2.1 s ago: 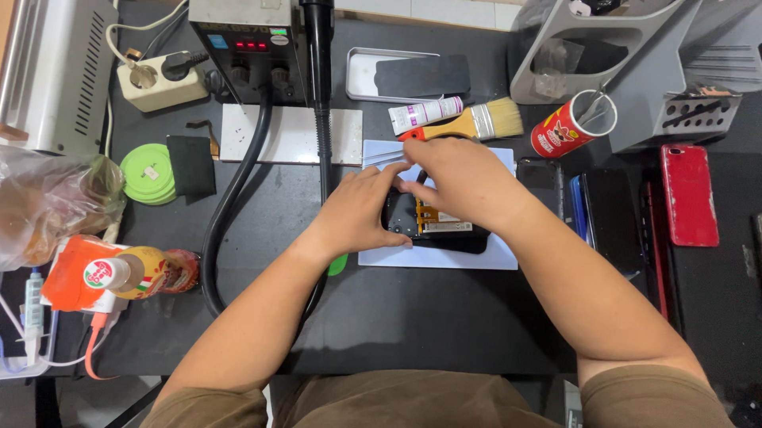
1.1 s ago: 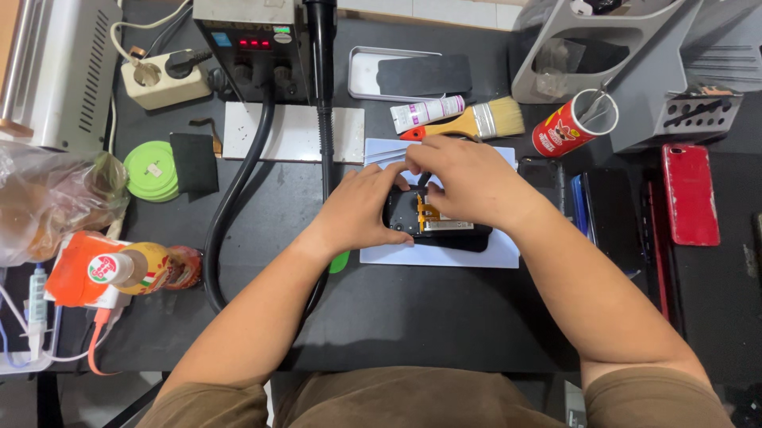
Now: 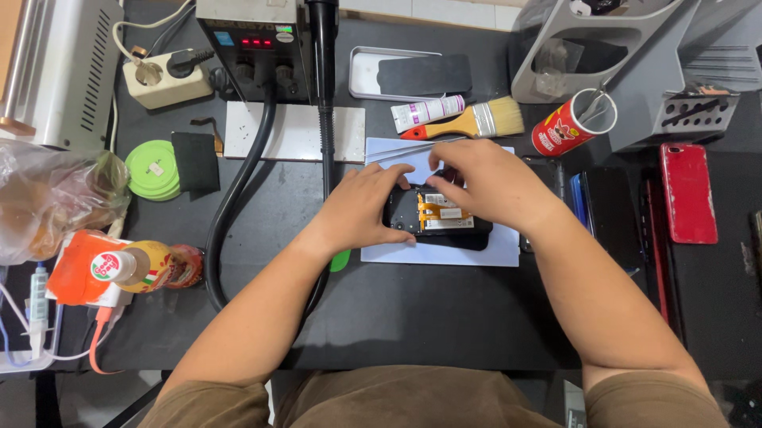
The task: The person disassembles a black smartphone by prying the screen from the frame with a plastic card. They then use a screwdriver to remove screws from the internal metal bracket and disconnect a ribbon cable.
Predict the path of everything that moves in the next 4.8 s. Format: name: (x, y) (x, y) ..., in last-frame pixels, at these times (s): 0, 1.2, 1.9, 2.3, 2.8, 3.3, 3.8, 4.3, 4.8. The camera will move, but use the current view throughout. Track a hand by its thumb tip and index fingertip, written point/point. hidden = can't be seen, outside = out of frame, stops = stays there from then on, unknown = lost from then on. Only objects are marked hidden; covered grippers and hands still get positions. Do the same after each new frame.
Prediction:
small black and red screwdriver: (444, 174) (479, 186) (476, 189) (478, 186) (475, 202) (465, 206) hidden hidden hidden
left hand: (410, 245)/(412, 171) (420, 192)/(413, 187) (426, 196)/(419, 190) (422, 196)/(421, 191) (421, 250)/(424, 188) (422, 245)/(423, 190) stops
right hand: (433, 187)/(437, 169) (471, 191)/(479, 184) (465, 193)/(473, 189) (470, 189)/(477, 185) (453, 204)/(471, 198) (442, 210)/(460, 204) (432, 214)/(430, 205) (426, 214)/(436, 201) (428, 208)/(432, 190)

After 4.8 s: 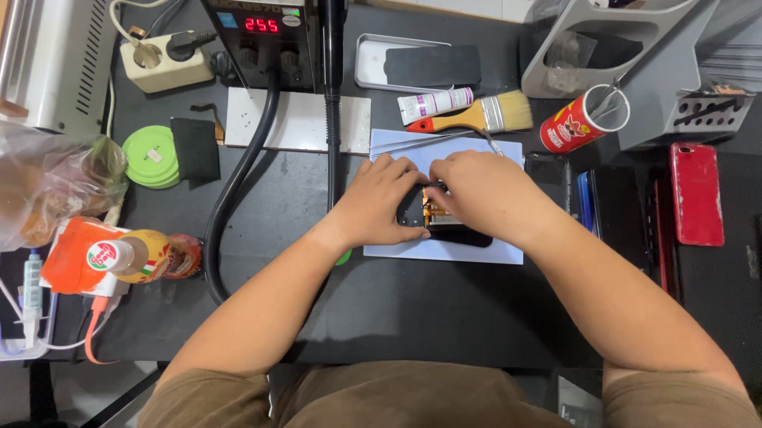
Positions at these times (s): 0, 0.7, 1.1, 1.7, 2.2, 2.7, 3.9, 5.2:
left hand: (421, 239)/(426, 185) (424, 239)/(421, 187) (423, 239)/(423, 185) (424, 239)/(425, 184) (422, 214)/(420, 206) (419, 207)/(415, 198) (433, 201)/(425, 195) (413, 234)/(424, 194)
right hand: (431, 203)/(436, 185) (440, 203)/(434, 188) (437, 202)/(436, 191) (439, 207)/(440, 195) (478, 199)/(476, 193) (480, 205)/(479, 194) (474, 203)/(473, 195) (434, 239)/(449, 223)

